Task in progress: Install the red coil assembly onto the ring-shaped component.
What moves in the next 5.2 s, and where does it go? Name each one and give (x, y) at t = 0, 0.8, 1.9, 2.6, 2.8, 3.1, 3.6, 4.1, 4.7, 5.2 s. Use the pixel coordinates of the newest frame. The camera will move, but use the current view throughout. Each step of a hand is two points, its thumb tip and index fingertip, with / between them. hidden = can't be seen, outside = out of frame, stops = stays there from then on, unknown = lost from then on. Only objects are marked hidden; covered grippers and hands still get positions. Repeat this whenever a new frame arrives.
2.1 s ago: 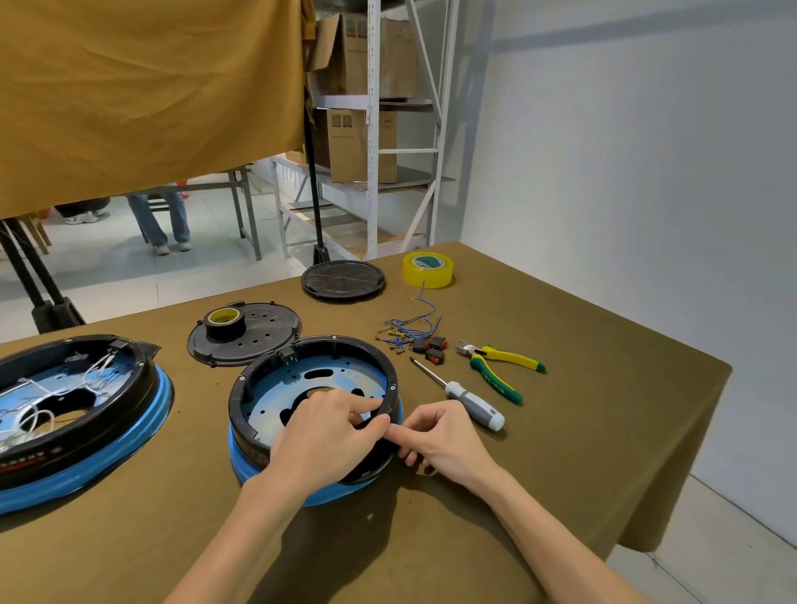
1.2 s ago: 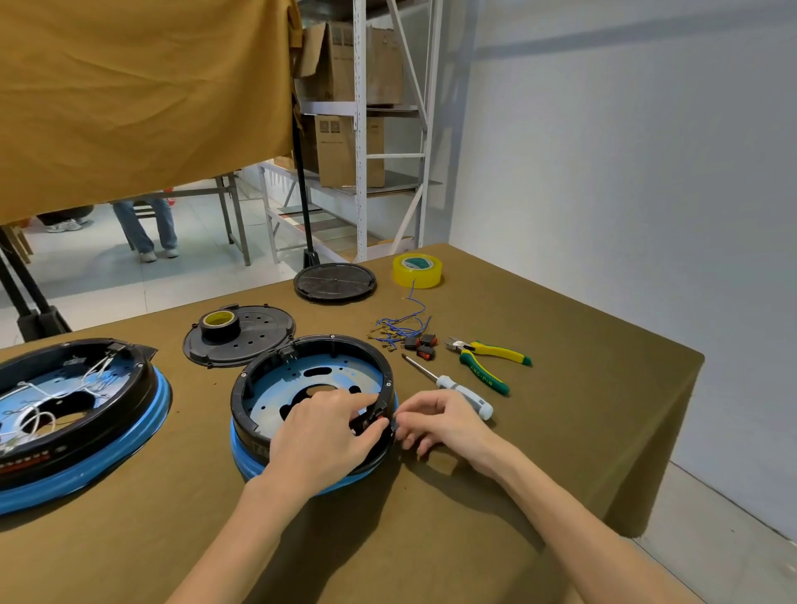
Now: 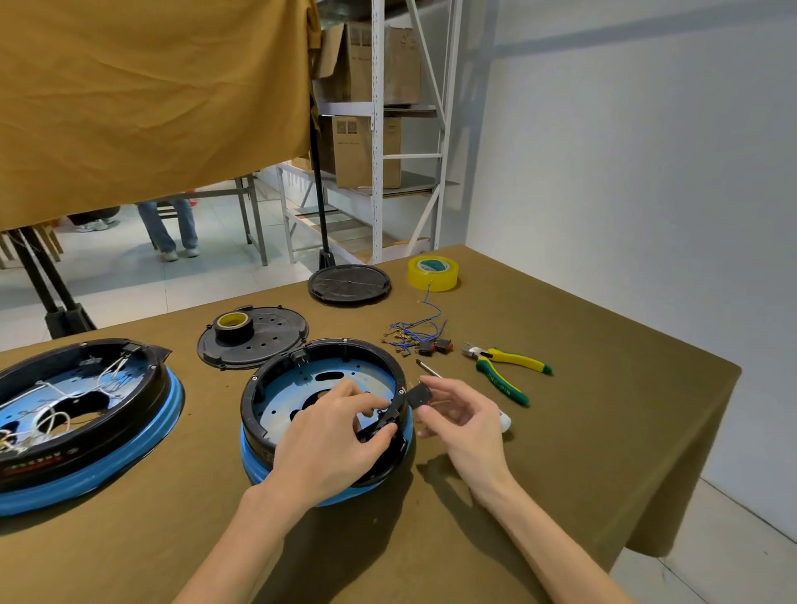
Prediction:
small red and black switch piece: (417, 395) (402, 410) (395, 423) (409, 411) (397, 421) (395, 424) (392, 429) (398, 424) (390, 425) (385, 422)
left hand: (396, 420)/(391, 397) (398, 429)/(400, 393) (383, 420)/(390, 376) (372, 432)/(381, 407) (375, 422)/(381, 399) (380, 423)/(382, 396) (384, 420)/(383, 399) (368, 429)/(382, 400) (371, 425)/(385, 401) (372, 421)/(385, 407)
right hand: (420, 408)/(419, 379) (405, 415)/(402, 385) (393, 437)/(395, 421) (419, 412)/(409, 405) (404, 426)/(398, 420) (398, 431)/(402, 428) (388, 441)/(391, 428) (389, 432)/(391, 418) (383, 435)/(384, 414) (386, 437)/(380, 415)

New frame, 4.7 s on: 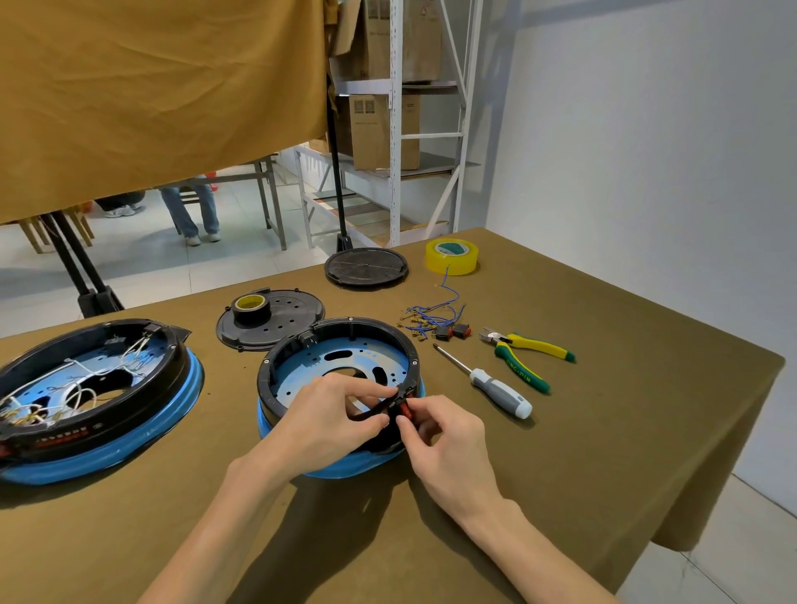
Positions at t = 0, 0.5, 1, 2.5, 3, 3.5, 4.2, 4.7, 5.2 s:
black and blue ring housing without wiring: (340, 396) (338, 396) (320, 393) (314, 394) (314, 395) (310, 422) stops
small red and black switch piece: (405, 410) (400, 407) (390, 393) (391, 390) (391, 389) (397, 393) stops
left hand: (386, 409)/(401, 385) (387, 405)/(401, 391) (376, 398)/(393, 380) (369, 380)/(364, 404) (375, 377)/(363, 389) (379, 376)/(379, 404) (387, 381)/(384, 405) (387, 382)/(383, 405) (390, 376)/(386, 401)
right hand: (398, 419)/(399, 399) (401, 421)/(395, 400) (390, 405)/(387, 382) (393, 397)/(389, 392) (392, 398)/(388, 386) (399, 390)/(396, 392) (384, 384)/(393, 405) (384, 378)/(398, 402) (403, 397)/(394, 401)

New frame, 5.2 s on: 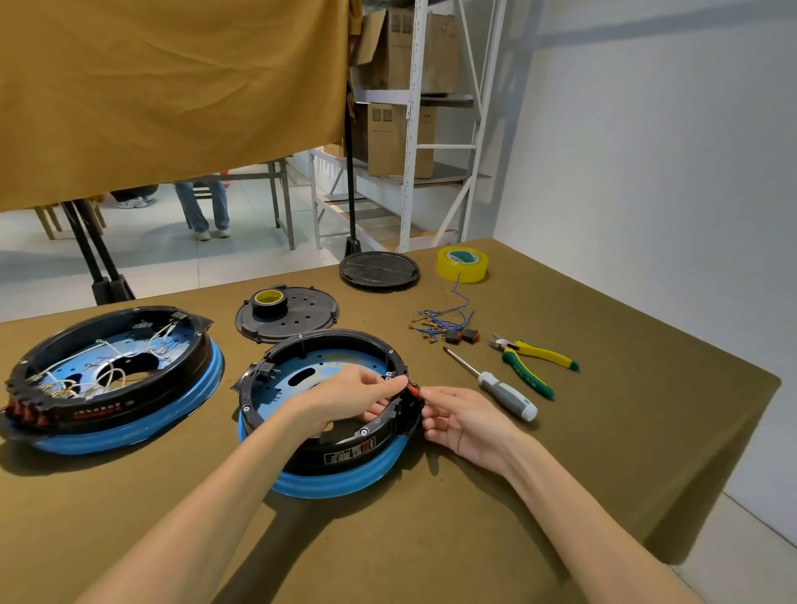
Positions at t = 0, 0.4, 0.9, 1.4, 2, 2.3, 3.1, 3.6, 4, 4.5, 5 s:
small red and black switch piece: (413, 391) (413, 392) (411, 390) (409, 389) (405, 393) (409, 395) (401, 390) stops
left hand: (405, 373)/(399, 397) (404, 372)/(401, 400) (405, 371)/(402, 398) (387, 383)/(392, 395) (396, 397)/(402, 398) (396, 394)/(399, 407) (395, 396)/(396, 378) (395, 393)/(394, 379) (397, 394)/(391, 383) (394, 395)/(383, 377) (374, 377)/(378, 381)
right hand: (417, 394)/(406, 396) (417, 403)/(408, 394) (418, 402)/(409, 390) (404, 396)/(400, 382) (402, 401)/(398, 390) (407, 401)/(404, 389) (400, 396)/(393, 382) (400, 393)/(391, 376) (398, 405)/(389, 391) (402, 400)/(393, 386) (399, 397)/(392, 387)

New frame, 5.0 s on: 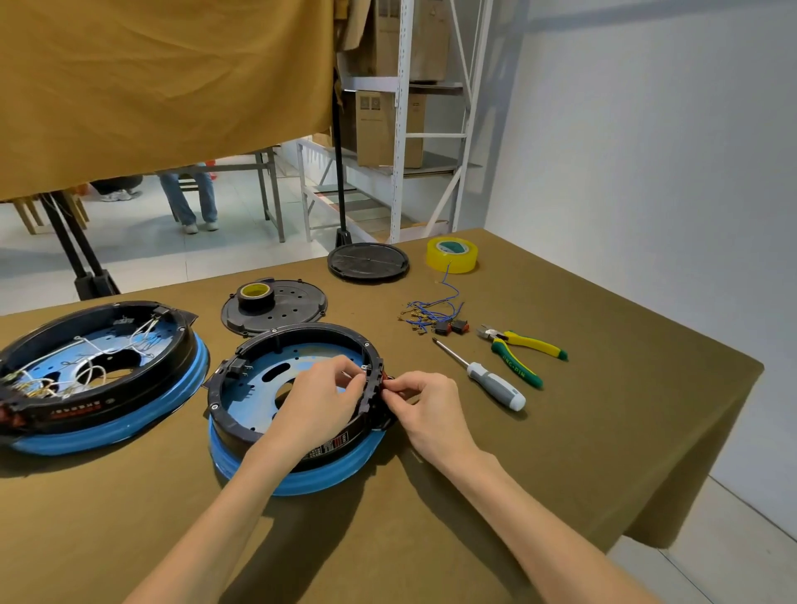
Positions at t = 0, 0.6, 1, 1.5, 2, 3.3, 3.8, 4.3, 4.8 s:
black and blue ring housing without wiring: (299, 407) (299, 408) (299, 409) (284, 416) (290, 407) (296, 402) (294, 403) (297, 402) (302, 389)
small red and black switch piece: (385, 380) (388, 391) (389, 401) hidden hidden (390, 379) stops
small red and black switch piece: (442, 329) (442, 329) (442, 329) (442, 329) hidden (394, 374) (379, 389) (392, 385) (397, 387)
left hand: (361, 371)/(365, 374) (363, 362)/(368, 387) (367, 362)/(367, 382) (352, 364)/(360, 378) (368, 364)/(356, 357) (373, 389)/(370, 359) (370, 406)/(370, 356) (369, 406)/(369, 356) (325, 411)/(355, 376)
right hand: (387, 389)/(380, 380) (387, 391)/(380, 388) (356, 390)/(378, 391) (354, 386)/(361, 383) (430, 331)/(429, 329) (390, 384)/(390, 363) (375, 398)/(376, 374) (387, 392)/(397, 368) (395, 391)/(395, 375)

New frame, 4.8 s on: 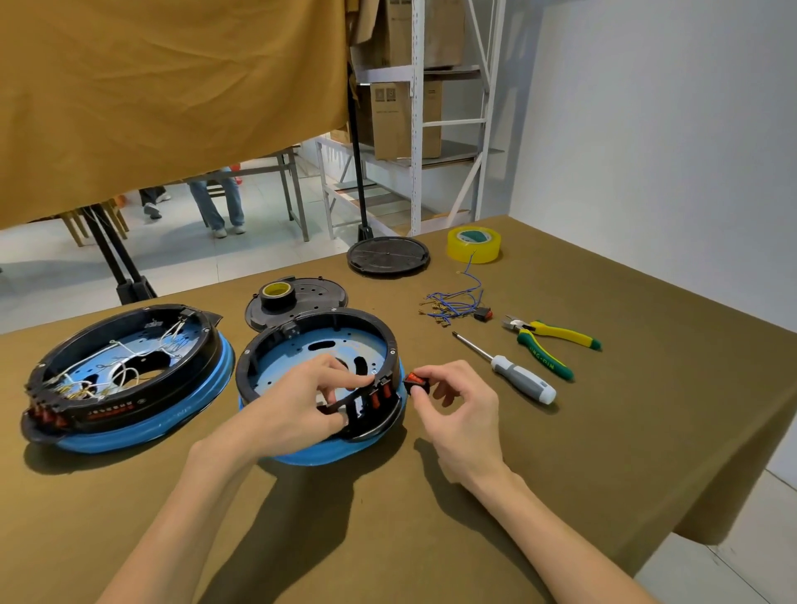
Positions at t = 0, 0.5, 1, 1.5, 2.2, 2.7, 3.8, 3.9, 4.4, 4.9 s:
black and blue ring housing without wiring: (321, 386) (328, 380) (328, 379) (336, 377) (345, 383) stops
small red and black switch piece: (416, 382) (397, 391) (403, 395) (401, 392) (411, 404) (408, 403) (404, 400) (403, 402) (404, 401) (407, 390)
left hand: (346, 408)/(374, 372) (386, 402)/(394, 376) (402, 411)/(392, 397) (364, 404)/(370, 383) (393, 402)/(391, 382) (395, 391)/(388, 382) (398, 383)/(397, 376) (399, 384)/(397, 375) (400, 384)/(396, 377) (400, 389)/(390, 374)
right hand: (415, 386)/(414, 370) (400, 400)/(404, 371) (392, 396)/(389, 379) (393, 402)/(398, 389) (398, 408)/(400, 401) (395, 408)/(403, 394) (399, 414)/(400, 386) (398, 413)/(402, 392) (400, 411)/(398, 404) (399, 404)/(396, 399)

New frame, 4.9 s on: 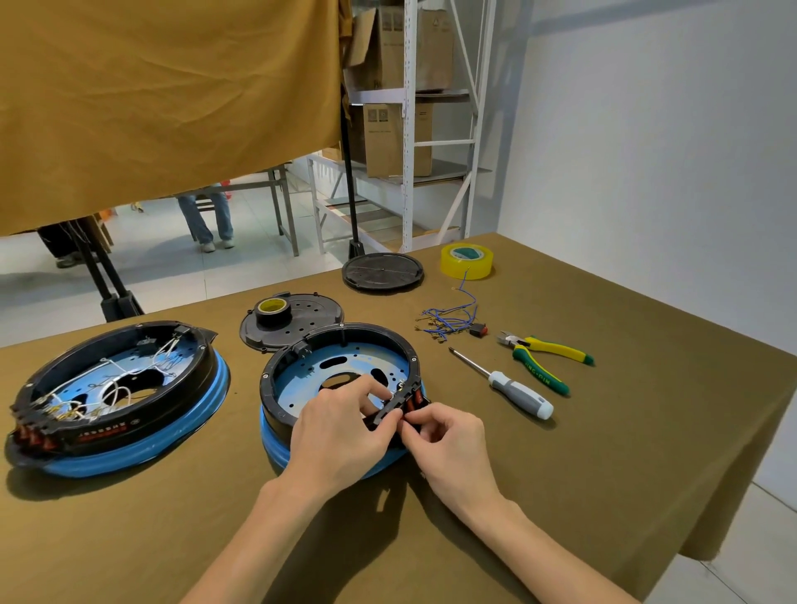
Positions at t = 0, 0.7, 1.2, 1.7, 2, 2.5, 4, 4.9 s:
small red and black switch piece: (478, 329) (478, 329) (476, 322) (473, 317) (472, 314) (428, 383) (406, 411) (404, 416)
right hand: (400, 422)/(397, 417) (400, 421)/(392, 417) (460, 333)/(452, 336) (477, 330)/(486, 325) (471, 319)/(476, 308) (420, 400)/(431, 371) (406, 419)/(403, 399) (408, 433)/(401, 413)

